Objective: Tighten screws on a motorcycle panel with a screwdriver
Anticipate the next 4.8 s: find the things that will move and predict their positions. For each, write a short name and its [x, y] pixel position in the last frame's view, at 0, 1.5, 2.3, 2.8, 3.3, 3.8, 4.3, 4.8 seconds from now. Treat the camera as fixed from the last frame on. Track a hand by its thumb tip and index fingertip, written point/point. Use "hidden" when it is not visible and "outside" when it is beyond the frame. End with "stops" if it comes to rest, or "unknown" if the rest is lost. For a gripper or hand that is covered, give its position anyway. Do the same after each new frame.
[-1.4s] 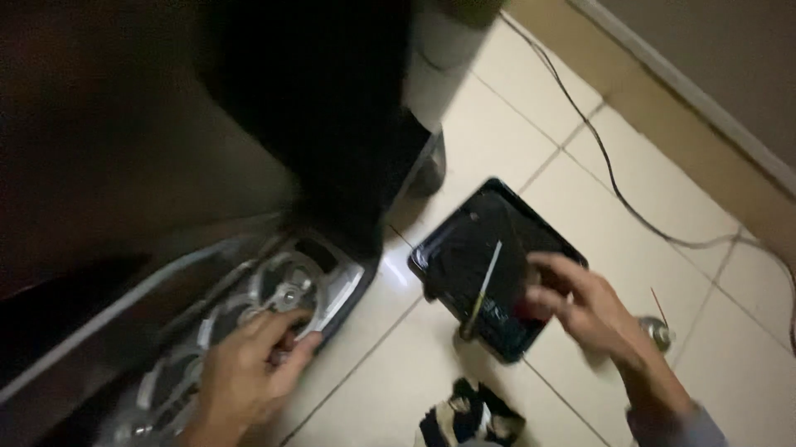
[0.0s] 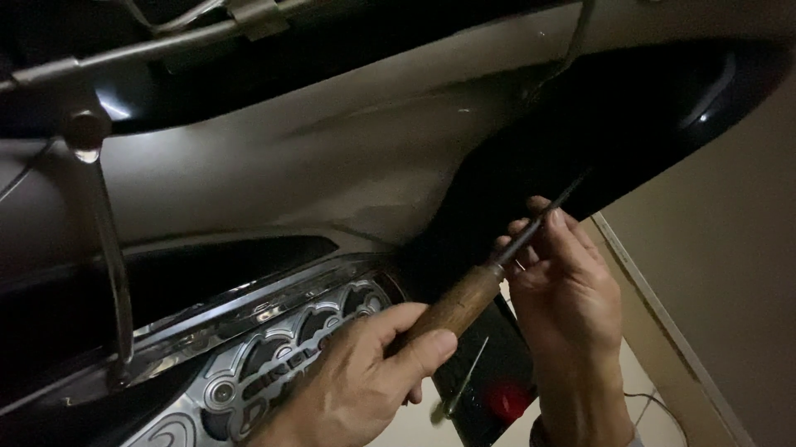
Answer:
wooden-handled screwdriver: [488, 276] [491, 242] [496, 253] [490, 242] [480, 237] stops
left hand: [449, 334]/[451, 357] [443, 251]/[448, 284] [471, 299]/[437, 300] [466, 286]/[454, 287] [436, 250]/[444, 287] [456, 273]/[457, 283] [444, 252]/[447, 239] [436, 270]/[460, 240]
right hand: [555, 216]/[534, 205] [563, 197]/[564, 193] [563, 201]/[537, 200] [552, 202]/[530, 191] [535, 207]/[527, 191] [547, 205]/[530, 197] [546, 200]/[527, 198] [552, 199]/[524, 202]

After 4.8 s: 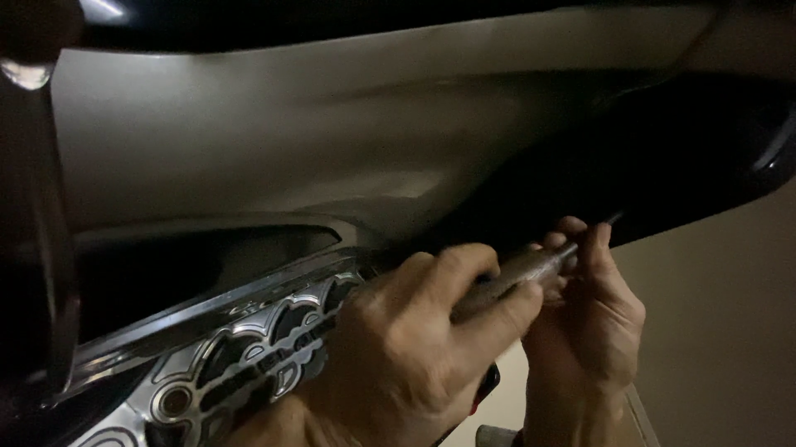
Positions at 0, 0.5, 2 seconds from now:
wooden-handled screwdriver: [537, 266] [554, 273] [552, 258]
left hand: [496, 306]/[539, 277] [543, 308]/[523, 269] [542, 293]/[521, 280]
right hand: [605, 229]/[572, 228] [597, 243]/[545, 246] [577, 258]/[539, 250]

